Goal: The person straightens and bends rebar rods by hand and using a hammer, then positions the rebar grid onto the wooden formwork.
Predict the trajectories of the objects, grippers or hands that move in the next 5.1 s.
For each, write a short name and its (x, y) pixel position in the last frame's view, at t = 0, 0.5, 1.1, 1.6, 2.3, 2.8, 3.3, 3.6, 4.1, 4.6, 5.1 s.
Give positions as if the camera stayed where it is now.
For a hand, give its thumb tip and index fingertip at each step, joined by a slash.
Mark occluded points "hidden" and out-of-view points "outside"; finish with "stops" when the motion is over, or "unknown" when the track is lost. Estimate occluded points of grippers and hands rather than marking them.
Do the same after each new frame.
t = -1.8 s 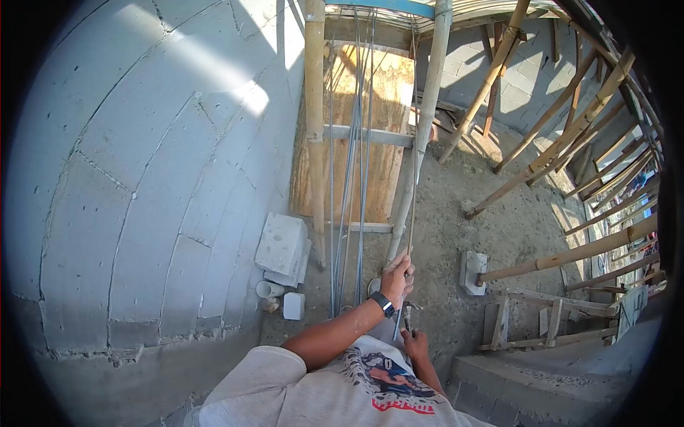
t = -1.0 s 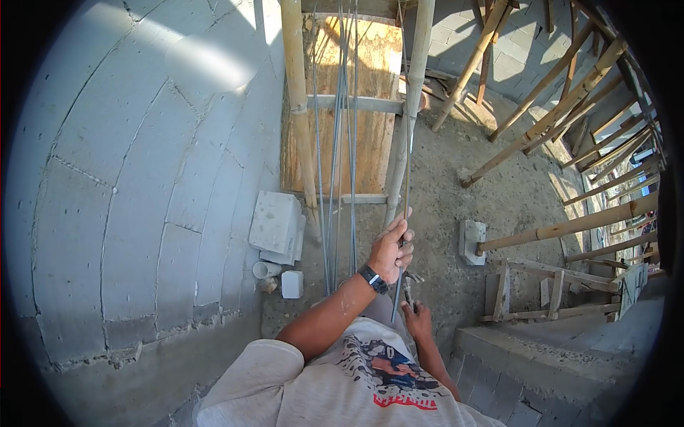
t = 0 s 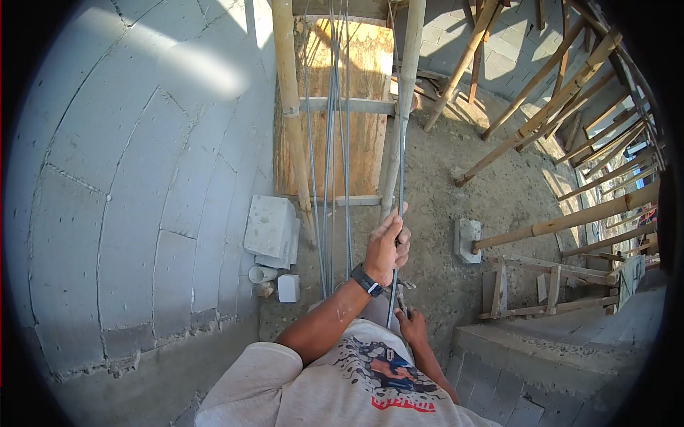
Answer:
metal claw hammer: (401, 297) (402, 293) (431, 310) (420, 302) (401, 316) (403, 319) (405, 337) (403, 353) (390, 350) (392, 344) (395, 329)
long steel rebar rod: (402, 165) (407, 166) (418, 180) (406, 174) (397, 150) (400, 151) (404, 172) (400, 176) (399, 182) (402, 178) (395, 175)
right hand: (398, 311)/(406, 319) (397, 307)/(405, 316) (424, 318)/(428, 316) (411, 302)/(405, 307) (387, 306)/(387, 315) (389, 308)/(391, 317) (398, 337)/(398, 331) (392, 350)/(394, 347) (376, 351)/(378, 348) (377, 341)/(377, 341) (383, 326)/(381, 324)

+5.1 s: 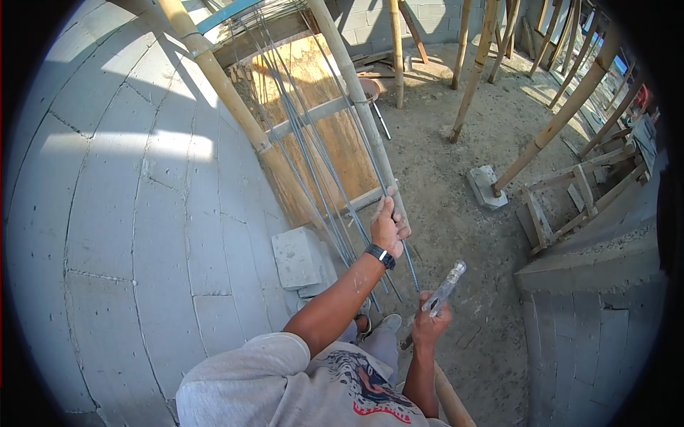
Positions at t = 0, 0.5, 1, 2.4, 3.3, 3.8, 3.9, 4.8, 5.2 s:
metal claw hammer: (439, 296) (445, 296) (447, 302) (430, 293) (445, 350) (428, 285) (438, 301) (441, 338) (429, 277)
long steel rebar rod: (370, 153) (373, 154) (377, 156) (383, 155) (381, 139) (381, 139) (380, 135) stops
right hand: (426, 298)/(424, 297) (431, 296)/(429, 297) (437, 305)/(434, 305) (417, 303)/(418, 292) (433, 351)/(431, 325) (412, 292)/(415, 289) (423, 308)/(423, 299) (426, 317)/(425, 292) (415, 287)/(416, 281)

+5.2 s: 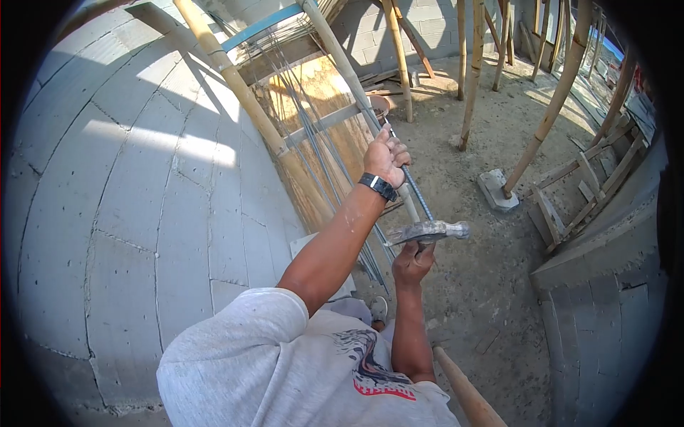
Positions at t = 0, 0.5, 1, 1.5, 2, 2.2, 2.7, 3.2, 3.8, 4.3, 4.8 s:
metal claw hammer: (425, 235) (450, 276) (448, 307) (433, 240) (451, 311) (438, 253) (455, 289) (445, 257) (439, 240) (442, 252) (454, 266)
long steel rebar rod: (374, 118) (375, 120) (374, 119) (377, 118) (375, 119) (375, 116) (377, 123) (380, 127) (376, 123) (373, 125) (369, 140)
left hand: (381, 131)/(390, 125) (388, 132)/(393, 128) (383, 129)/(391, 124) (386, 131)/(392, 126) (385, 128)/(390, 128) (384, 128)/(389, 127) (384, 131)/(391, 129) (384, 131)/(391, 128) (384, 131)/(390, 127) (384, 136)/(391, 132) (386, 171)/(391, 168)
right hand: (412, 241)/(416, 243) (426, 276)/(430, 266) (436, 294)/(429, 279) (424, 258)/(423, 250) (442, 305)/(439, 276) (426, 258)/(429, 248) (440, 285)/(438, 271) (436, 264)/(428, 252) (434, 248)/(425, 240) (439, 257)/(428, 261) (453, 264)/(445, 276)

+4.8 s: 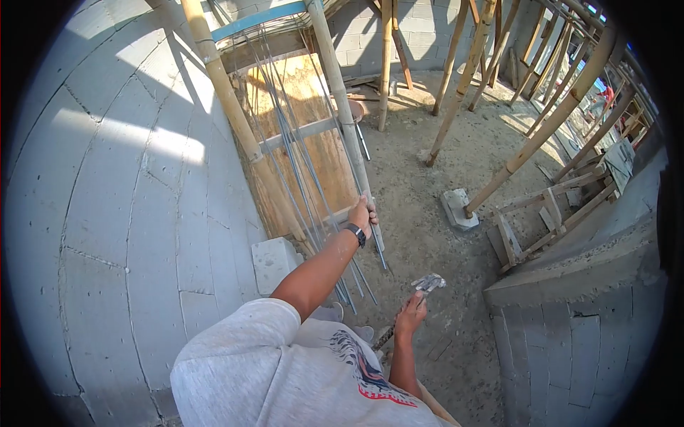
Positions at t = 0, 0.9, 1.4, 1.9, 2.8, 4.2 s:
metal claw hammer: (420, 295) (427, 295) (420, 299) (412, 299) (403, 298) (392, 299)
long steel rebar rod: (348, 160) (344, 148) (347, 144) (350, 157) (349, 166) (349, 166)
left hand: (363, 196)/(367, 192) (362, 211)/(373, 215) (377, 215)/(380, 218) (376, 218)/(371, 210) (352, 219)/(347, 200) (345, 204)/(339, 208)
right hand: (420, 293)/(411, 302) (420, 290)/(417, 297) (410, 295)/(409, 301) (403, 295)/(401, 302) (390, 292)/(392, 303) (375, 298)/(380, 302)

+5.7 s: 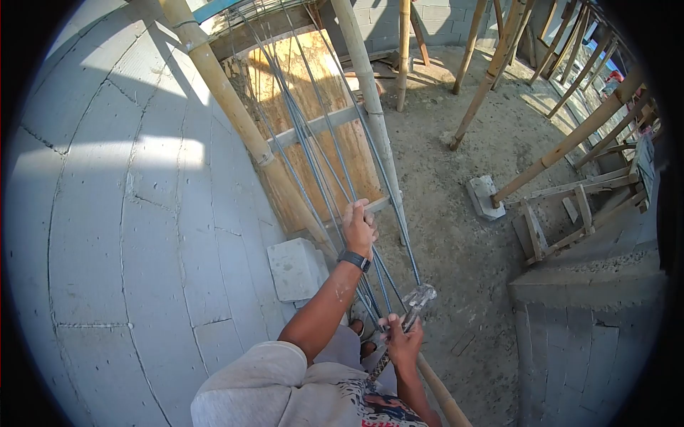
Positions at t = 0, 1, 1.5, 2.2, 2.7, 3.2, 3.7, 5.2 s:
metal claw hammer: (410, 315) (403, 302) (401, 307) (414, 305) stops
left hand: (359, 202)/(366, 201) (345, 170)/(353, 166) (343, 166)/(349, 162) (352, 180)/(363, 174) (355, 191)/(369, 186) (357, 193)/(368, 188) (356, 191)/(368, 187) (362, 214)/(380, 211)
right hand: (394, 315)/(397, 321) (386, 298)/(388, 305) (389, 303)/(389, 311) (405, 296)/(401, 304) (400, 293)/(399, 299) (398, 292)/(399, 298) (400, 293)/(400, 298) (396, 297)/(397, 302)

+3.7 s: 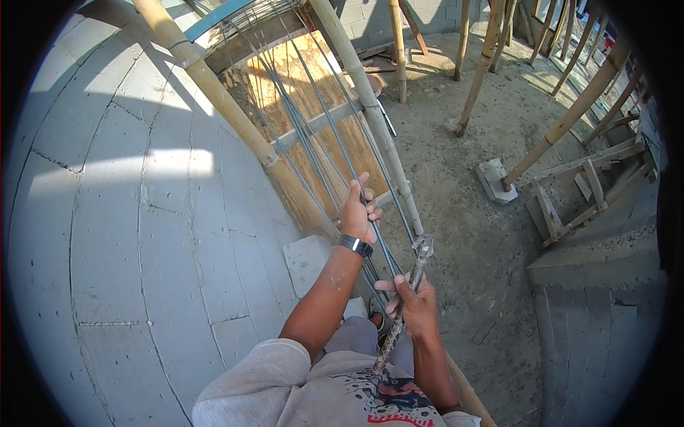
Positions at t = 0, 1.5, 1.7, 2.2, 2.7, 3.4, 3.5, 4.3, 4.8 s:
metal claw hammer: (414, 280) (412, 283) (413, 282) (452, 316) (426, 347) (435, 342) (443, 382) (414, 313) (428, 368)
long steel rebar rod: (349, 163) (351, 170) (351, 170) (359, 184) (363, 180) (359, 172) (356, 174) (348, 163) (346, 164)
left hand: (353, 181)/(366, 176) (359, 202)/(378, 198) (359, 201)/(378, 199) (362, 194)/(377, 188) (360, 170)/(372, 165) (361, 167)/(367, 165) (357, 169)/(366, 166) (352, 163)/(359, 159) (354, 169)/(356, 163)
right hand: (400, 275)/(402, 281) (397, 280)/(399, 285) (397, 279)/(399, 284) (438, 325)/(441, 315) (418, 357)/(420, 343) (428, 360)/(424, 341) (424, 375)/(426, 352) (407, 331)/(410, 315) (410, 380)/(417, 355)

